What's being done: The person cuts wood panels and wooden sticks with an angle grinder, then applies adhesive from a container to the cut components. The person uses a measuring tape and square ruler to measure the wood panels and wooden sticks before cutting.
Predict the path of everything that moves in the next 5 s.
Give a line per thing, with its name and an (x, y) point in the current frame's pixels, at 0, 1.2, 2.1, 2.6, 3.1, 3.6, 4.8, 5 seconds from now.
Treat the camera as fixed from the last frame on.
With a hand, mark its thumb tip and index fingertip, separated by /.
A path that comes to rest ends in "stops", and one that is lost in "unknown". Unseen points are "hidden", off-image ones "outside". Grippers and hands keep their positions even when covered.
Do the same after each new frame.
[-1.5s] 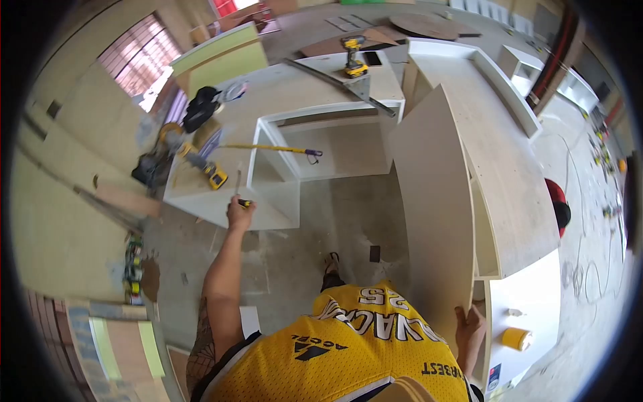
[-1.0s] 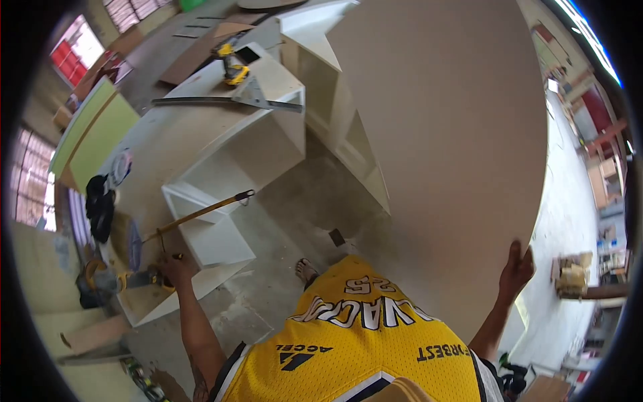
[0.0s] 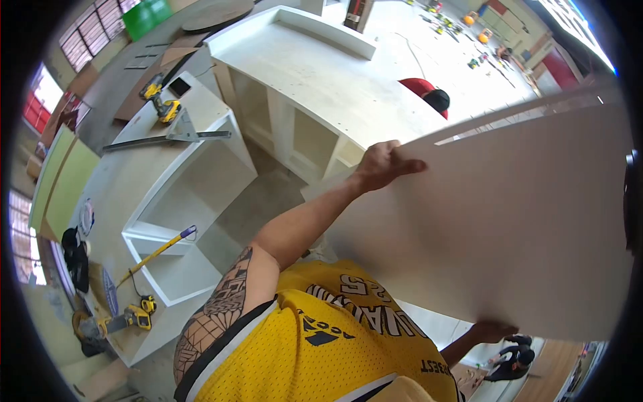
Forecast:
large white wood panel: (477, 221) (413, 136) (381, 39) (284, 48) (213, 82) (188, 80) (169, 86) (171, 85)
left hand: (424, 166)/(407, 160) (462, 100)/(450, 85) outside outside (192, 14)/(169, 14) (181, 31)/(162, 29) (118, 304)/(120, 327) (114, 311)/(118, 327)
right hand: (521, 331)/(523, 318) (395, 226)/(374, 209) (447, 141)/(419, 138) (333, 122)/(304, 134) (284, 125)/(263, 141) (265, 131)/(259, 151) (238, 8)/(250, 1) (241, 11)/(252, 3)

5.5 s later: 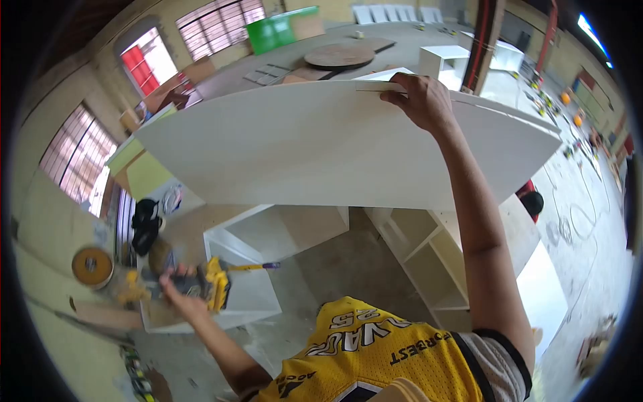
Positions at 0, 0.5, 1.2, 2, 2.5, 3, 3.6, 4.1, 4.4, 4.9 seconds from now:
large white wood panel: (337, 146) (371, 167) (369, 169) (435, 163) (442, 160) (470, 210) (434, 214) (364, 178) (366, 171) (365, 170)
yellow cordless angle grinder: (156, 285) (309, 226) (332, 185) (336, 219) (330, 228) (308, 290) (286, 281) (321, 210) (325, 197) (326, 191)
left hand: (160, 279)/(167, 271) (323, 216)/(301, 205) (350, 183)/(334, 172) (329, 216)/(322, 194) (321, 235)/(311, 211) (301, 299)/(263, 236) (291, 287)/(287, 267) (337, 211)/(315, 182) (340, 200)/(320, 173) (340, 194)/(319, 167)
right hand: (383, 95)/(394, 86) (384, 107)/(395, 97) (385, 109)/(396, 99) (378, 110)/(389, 97) (378, 119)/(390, 108) (395, 195)/(406, 184) (396, 203)/(404, 192) (391, 127)/(404, 121) (389, 122)/(402, 113) (387, 119)/(398, 109)

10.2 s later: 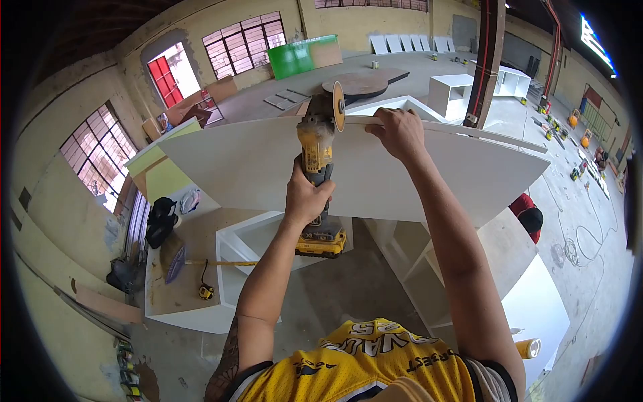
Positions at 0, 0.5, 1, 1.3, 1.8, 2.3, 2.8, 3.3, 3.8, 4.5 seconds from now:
large white wood panel: (352, 169) (352, 168) (354, 169) (355, 170) (354, 169) (352, 170) (352, 170) (342, 171) (299, 174) (297, 169)
yellow cordless angle grinder: (318, 171) (318, 171) (318, 170) (318, 170) (317, 169) (318, 170) (317, 170) (266, 184) (169, 280) (159, 288)
thin white wood strip: hidden hidden hidden hidden hidden hidden (437, 128) (385, 115) (390, 120) (391, 119)
left hand: (329, 183)/(316, 164) (329, 183)/(317, 164) (329, 183)/(317, 164) (330, 183)/(318, 164) (330, 183)/(317, 164) (330, 184)/(317, 163) (330, 184)/(317, 163) (293, 197)/(264, 169) (183, 267)/(160, 271) (168, 278)/(151, 289)
right hand: (368, 129)/(378, 123) (367, 129)/(378, 123) (367, 128)/(379, 125) (368, 128)/(379, 123) (368, 129)/(378, 122) (368, 129)/(378, 122) (369, 130)/(380, 125) (373, 131)/(384, 123) (380, 126)/(394, 114) (398, 116)/(393, 118)

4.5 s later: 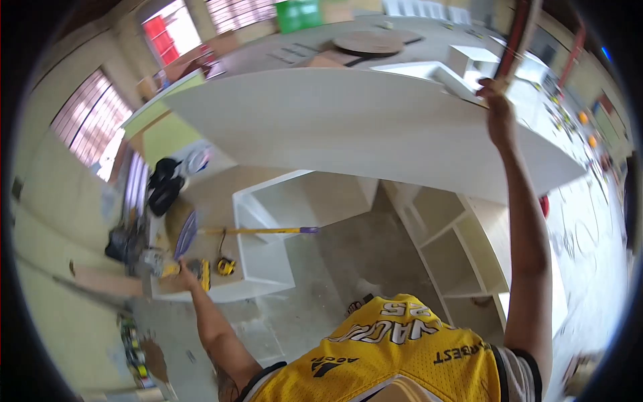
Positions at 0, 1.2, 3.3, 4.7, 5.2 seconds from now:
large white wood panel: (362, 126) (434, 87) (412, 210) (409, 146) (372, 110)
thin white wood strip: (477, 92) (461, 80) hidden hidden hidden
left hand: (180, 255)/(160, 270) (306, 195)/(304, 199) (354, 178)/(357, 177) (286, 166)/(299, 165) (277, 149)/(288, 148)
right hand: (487, 92)/(479, 91) (451, 83)/(465, 80) (509, 315)/(503, 307) (535, 212)/(526, 209) (531, 206)/(525, 203)

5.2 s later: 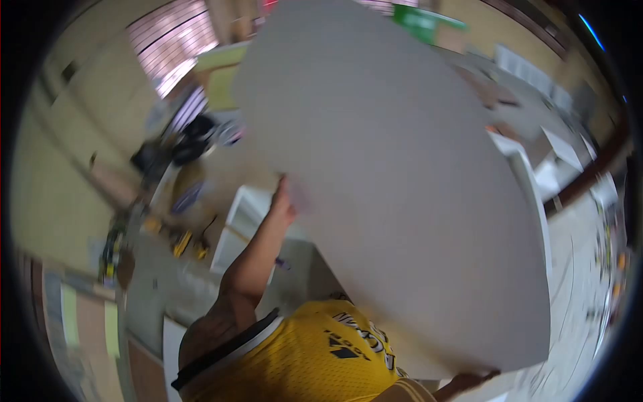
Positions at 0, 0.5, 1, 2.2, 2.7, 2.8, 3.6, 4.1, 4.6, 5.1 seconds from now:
large white wood panel: (402, 186) (316, 182) (306, 208) (296, 203) (287, 189) (292, 185) (286, 198) (274, 191) (307, 132) (436, 184)
left hand: (285, 176)/(300, 177) (222, 189)/(231, 189) (207, 218)/(217, 215) (203, 197)/(207, 200) (208, 183)/(208, 190) (212, 177)/(213, 186) (208, 174)/(210, 183) (162, 149)/(181, 147) (196, 151)/(209, 163) (299, 203)/(304, 202)
right hand: (497, 376)/(498, 363) (479, 295)/(476, 286) (455, 267)/(448, 265) (407, 241)/(398, 254) (413, 253)/(405, 258) (415, 258)/(406, 262) (411, 296)/(404, 294) (417, 326)/(412, 313) (524, 280)/(539, 262) (534, 288)/(540, 276)

